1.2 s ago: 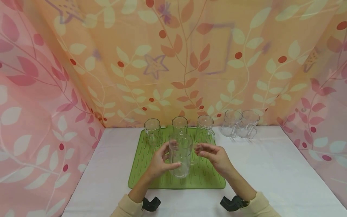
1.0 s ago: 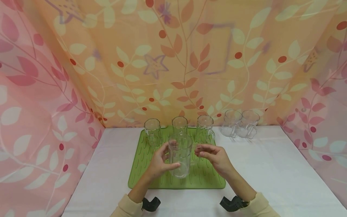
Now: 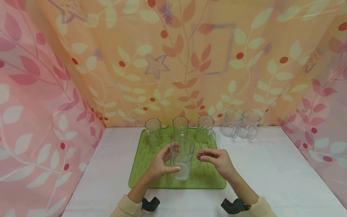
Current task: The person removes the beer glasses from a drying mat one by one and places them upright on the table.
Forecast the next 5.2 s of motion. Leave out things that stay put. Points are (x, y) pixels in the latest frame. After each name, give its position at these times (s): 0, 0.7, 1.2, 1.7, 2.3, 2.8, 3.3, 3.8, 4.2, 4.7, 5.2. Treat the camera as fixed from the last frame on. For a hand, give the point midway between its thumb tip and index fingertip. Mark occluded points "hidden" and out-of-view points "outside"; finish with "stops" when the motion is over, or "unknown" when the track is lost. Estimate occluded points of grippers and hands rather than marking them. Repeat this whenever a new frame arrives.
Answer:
clear glass beer mug: (182, 159) (182, 157) (189, 150) (200, 139) (214, 124) (229, 116) (241, 112) (253, 108) (263, 106) (275, 108) (281, 113)
left hand: (179, 157) (179, 156) (174, 161) (163, 160) (149, 160) (141, 162) (138, 169) (137, 171) (136, 174) (135, 176) (135, 177)
right hand: (199, 156) (200, 155) (208, 149) (219, 140) (235, 129) (249, 121) (261, 117) (274, 113) (284, 113) (293, 116) (298, 119)

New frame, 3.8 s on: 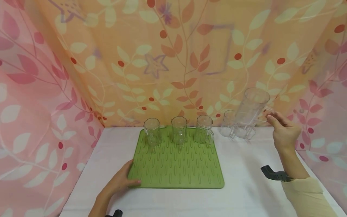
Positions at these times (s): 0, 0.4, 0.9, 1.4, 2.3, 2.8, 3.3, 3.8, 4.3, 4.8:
clear glass beer mug: (251, 108) (261, 107) (272, 109) (279, 113) (267, 127) (263, 126) stops
right hand: (271, 113) (281, 113) (291, 116) (295, 119) (279, 132) (276, 134) (276, 136) (272, 139) (255, 137) (235, 137)

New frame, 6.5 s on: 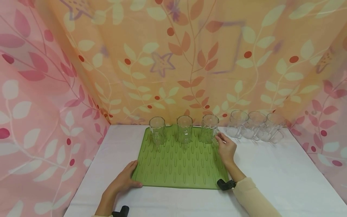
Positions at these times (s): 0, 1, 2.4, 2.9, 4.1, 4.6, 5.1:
clear glass beer mug: (209, 129) (215, 132) (215, 128) (213, 129) (208, 129) (205, 132) (202, 134)
left hand: (138, 174) (139, 174) (138, 175) (139, 175) (139, 173) (143, 160) (150, 153)
right hand: (218, 135) (226, 137) (229, 136) (227, 137) (221, 140) (217, 142) (214, 145)

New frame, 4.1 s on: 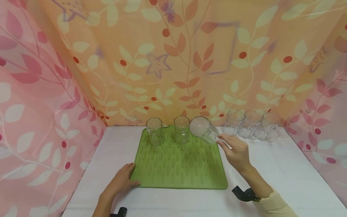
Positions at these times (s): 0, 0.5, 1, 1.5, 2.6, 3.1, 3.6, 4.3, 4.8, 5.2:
clear glass beer mug: (204, 130) (202, 132) (199, 134) (196, 137) (191, 143) (189, 144) (187, 146) (186, 147) stops
left hand: (136, 175) (140, 162) (148, 154) (159, 146) (175, 132) (182, 132) (187, 139) (187, 141) (186, 141) (183, 141)
right hand: (217, 140) (214, 142) (211, 145) (209, 149) (203, 155) (201, 158) (200, 159) (199, 159) stops

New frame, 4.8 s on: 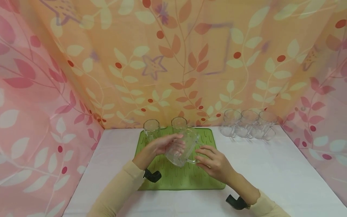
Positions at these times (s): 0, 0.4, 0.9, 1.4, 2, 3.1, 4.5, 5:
clear glass beer mug: (182, 147) (181, 147) (179, 148) (178, 150) (180, 154) (180, 156) (183, 155) (194, 149)
left hand: (183, 142) (180, 142) (179, 143) (176, 142) (177, 148) (178, 153) (179, 153) (174, 156)
right hand: (194, 162) (195, 161) (198, 152) (201, 145) (201, 144) (197, 151) (201, 150) (211, 147)

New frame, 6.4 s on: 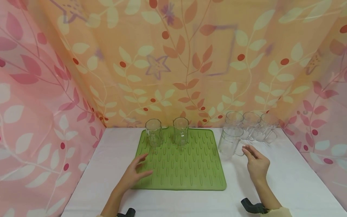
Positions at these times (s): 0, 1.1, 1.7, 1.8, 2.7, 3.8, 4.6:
clear glass beer mug: (230, 141) (242, 143) stops
left hand: (148, 163) (139, 169) (137, 174) (136, 175) stops
right hand: (246, 147) (256, 151) (255, 153) (255, 154) (255, 156) (243, 153) (214, 145)

